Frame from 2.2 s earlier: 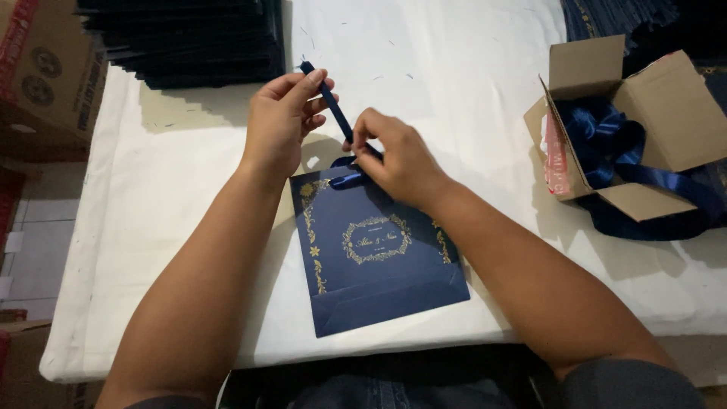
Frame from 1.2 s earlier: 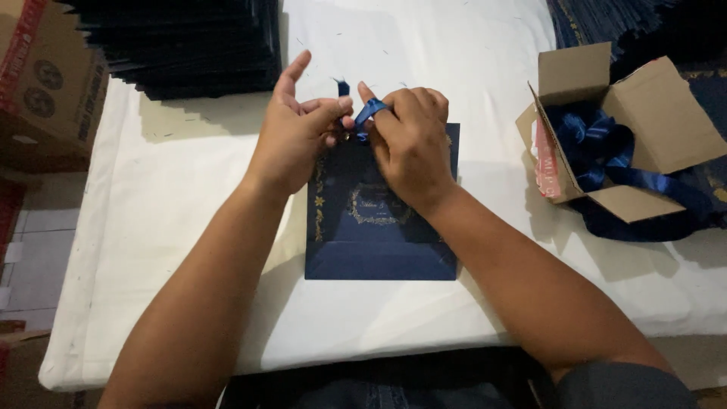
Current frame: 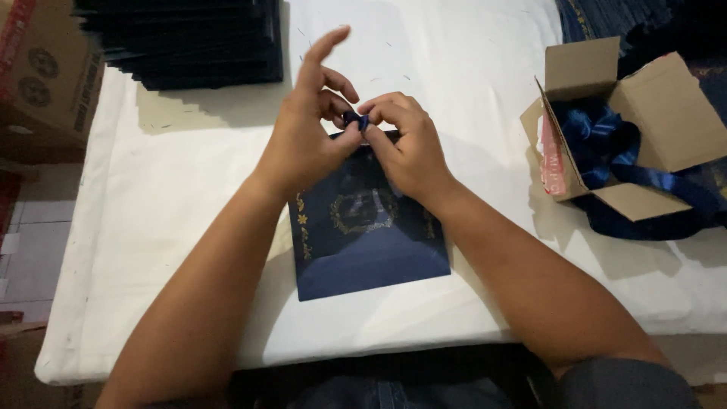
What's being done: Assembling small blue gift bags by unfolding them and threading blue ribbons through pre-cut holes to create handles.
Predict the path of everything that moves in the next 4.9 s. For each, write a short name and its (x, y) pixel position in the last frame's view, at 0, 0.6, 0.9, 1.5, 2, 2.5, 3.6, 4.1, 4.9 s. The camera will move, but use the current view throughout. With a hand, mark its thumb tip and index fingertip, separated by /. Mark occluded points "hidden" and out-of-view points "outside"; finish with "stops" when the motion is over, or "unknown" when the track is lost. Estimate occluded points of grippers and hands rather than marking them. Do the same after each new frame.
navy gift bag with gold print: (367, 218) (367, 218) (368, 218) (370, 219) (373, 216) (372, 215) (377, 221) (379, 224) (382, 230)
blue satin ribbon: (359, 122) (361, 122) (361, 118) (375, 123) (370, 121) (372, 119) (369, 115) (369, 116) (379, 99)
left hand: (360, 123)/(346, 34) (349, 126)/(363, 50) (353, 123)/(363, 53) (367, 128)/(375, 54) (369, 112)/(366, 97) (363, 109)/(366, 107) (359, 102)/(362, 104) (360, 105)/(362, 107) (392, 134)/(393, 132)
right hand: (366, 124)/(371, 136) (374, 129)/(369, 130) (367, 118)/(368, 129) (371, 125)/(364, 114) (378, 115)/(374, 114) (378, 114)/(380, 107) (376, 115)/(366, 116) (377, 116)/(367, 125) (382, 102)/(377, 108)

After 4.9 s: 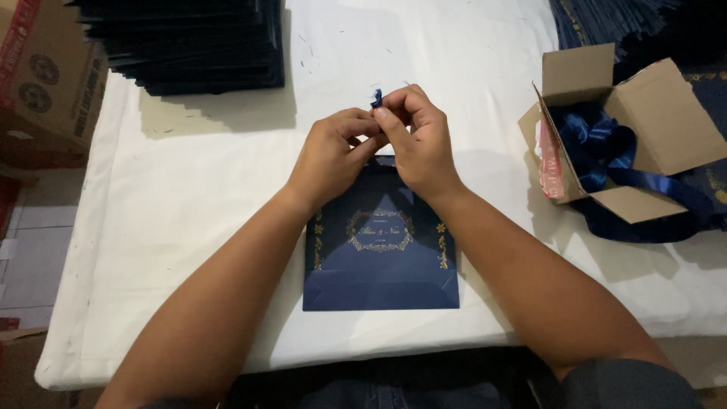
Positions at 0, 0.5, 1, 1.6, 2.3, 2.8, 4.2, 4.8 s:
navy gift bag with gold print: (381, 233) (381, 233) (380, 233) (379, 233) (375, 233) (414, 210) (414, 270) (436, 245)
blue satin ribbon: (377, 103) (369, 128) (381, 122) (384, 138) (371, 100) (489, 89) (400, 259) (436, 276)
left hand: (390, 138)/(390, 136) (376, 137)/(367, 85) (380, 127)/(388, 127) (373, 130)/(384, 132) (367, 105)/(372, 83) (379, 161)/(367, 114) (419, 369)/(411, 237) (424, 310)/(410, 234)
right hand: (380, 107)/(375, 113) (377, 108)/(376, 108) (388, 100)/(385, 106) (375, 127)/(377, 120) (365, 121)/(369, 133) (529, 48)/(488, 67) (430, 291)/(447, 277) (419, 318)/(473, 283)

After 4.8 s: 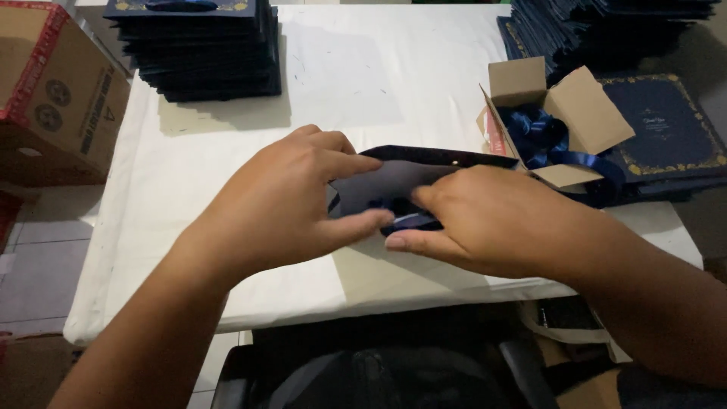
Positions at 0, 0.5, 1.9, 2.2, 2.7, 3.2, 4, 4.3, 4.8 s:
navy gift bag with gold print: (403, 190) (387, 155) (367, 189) stops
blue satin ribbon: (406, 216) (387, 110) hidden hidden hidden hidden hidden hidden hidden
blue satin ribbon: hidden hidden hidden (577, 168) (610, 139) (605, 143) (438, 99) (395, 221) (418, 172)
left hand: (391, 219)/(382, 175) (329, 121)/(326, 121) (362, 177)/(368, 135) (362, 177)/(366, 138) (362, 178)/(366, 139) (362, 176)/(367, 137) (362, 175)/(369, 127) (376, 179)/(384, 148) (348, 152)/(352, 158)
right hand: (391, 242)/(436, 226) (488, 191)/(542, 163) (562, 146)/(606, 172) (579, 159)/(591, 172) (623, 131)/(620, 132) (604, 142)/(594, 121) (486, 145)/(442, 160) (359, 163)/(367, 157) (492, 197)/(497, 195)

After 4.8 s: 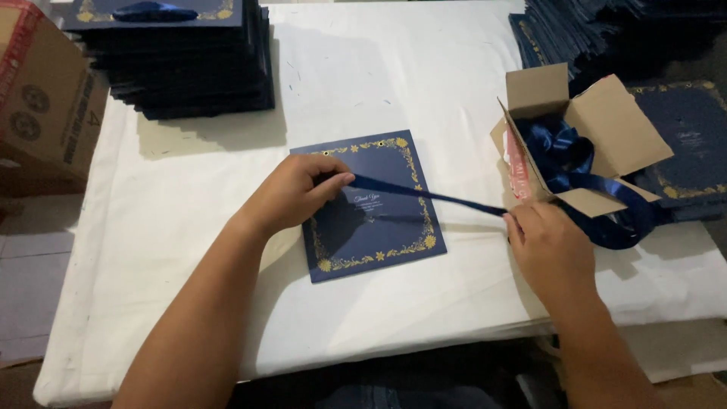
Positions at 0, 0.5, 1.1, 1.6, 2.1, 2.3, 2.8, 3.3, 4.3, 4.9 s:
blue satin ribbon: (426, 194) (490, 203) (501, 194) (495, 187) (498, 189) stops
left hand: (349, 178)/(353, 182) (392, 195)/(389, 191) (375, 176)/(381, 178) (374, 177)/(375, 164) (373, 170)/(376, 165) (376, 176)/(380, 169) (379, 174)/(383, 168) (375, 178)/(382, 169) (369, 180)/(377, 174) (376, 177)/(380, 157)
right hand: (507, 219)/(512, 216) (361, 225)/(354, 154) (413, 148)/(389, 146) (384, 173)/(378, 168) (395, 167)/(389, 167) (388, 173)/(382, 171) (392, 172)/(386, 176) (389, 176)/(384, 177) (391, 177)/(385, 181) (390, 170)/(385, 179)

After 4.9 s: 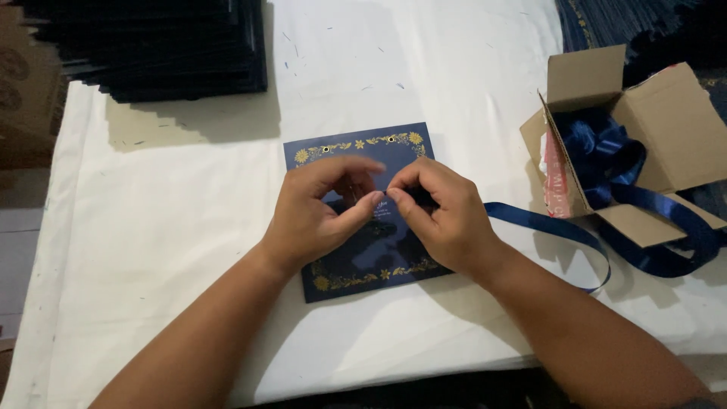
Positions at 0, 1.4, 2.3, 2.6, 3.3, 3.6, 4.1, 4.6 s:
navy gift bag with gold print: (369, 212) (377, 222) (377, 271) (382, 276) (392, 284) stops
blue satin ribbon: (532, 220) (554, 227) (534, 220) (534, 221) (518, 220) (405, 197) (409, 165) (298, 130)
left hand: (379, 193)/(384, 169) (376, 152)/(364, 135) (371, 181)/(391, 187) (385, 193)/(390, 194) (366, 155)/(370, 157) (320, 100)/(303, 63) (409, 176)/(417, 176) (198, 49)/(237, 47)
right hand: (395, 185)/(389, 193) (420, 155)/(419, 159) (397, 184)/(402, 187) (394, 187)/(400, 193) (374, 204)/(392, 176) (384, 203)/(390, 156) (423, 152)/(409, 146) (396, 184)/(400, 180)

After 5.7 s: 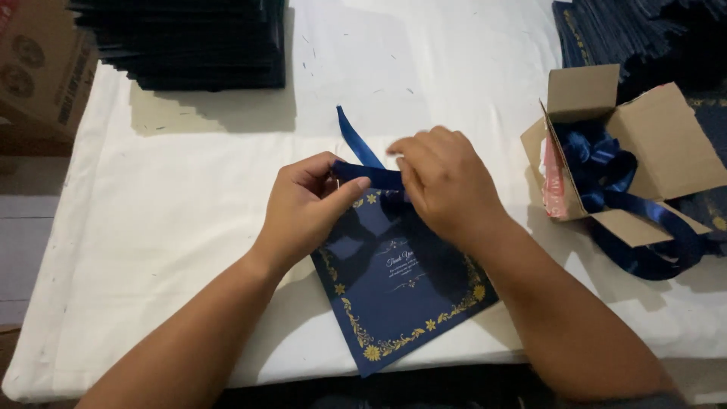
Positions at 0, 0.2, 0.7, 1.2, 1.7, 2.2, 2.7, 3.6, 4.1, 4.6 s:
blue satin ribbon: (379, 177) (366, 183) (377, 173) (368, 162) (370, 161) (369, 162) (369, 160) (371, 162) (370, 163) (384, 162)
left hand: (368, 183)/(364, 185) (380, 192)/(371, 196) (365, 172)/(362, 175) (362, 171)/(358, 144) (360, 177)/(363, 166) (355, 179)/(364, 173) (353, 185)/(365, 175) (360, 181)/(368, 188) (335, 183)/(334, 183) (340, 199)/(343, 201)
right hand: (395, 156)/(389, 150) (375, 183)/(350, 156) (368, 183)/(371, 161) (377, 168)/(376, 169) (379, 169)/(377, 176) (376, 175)/(369, 177) (378, 173)/(374, 181) (370, 184)/(368, 184) (374, 177)/(375, 177) (354, 204)/(359, 208)

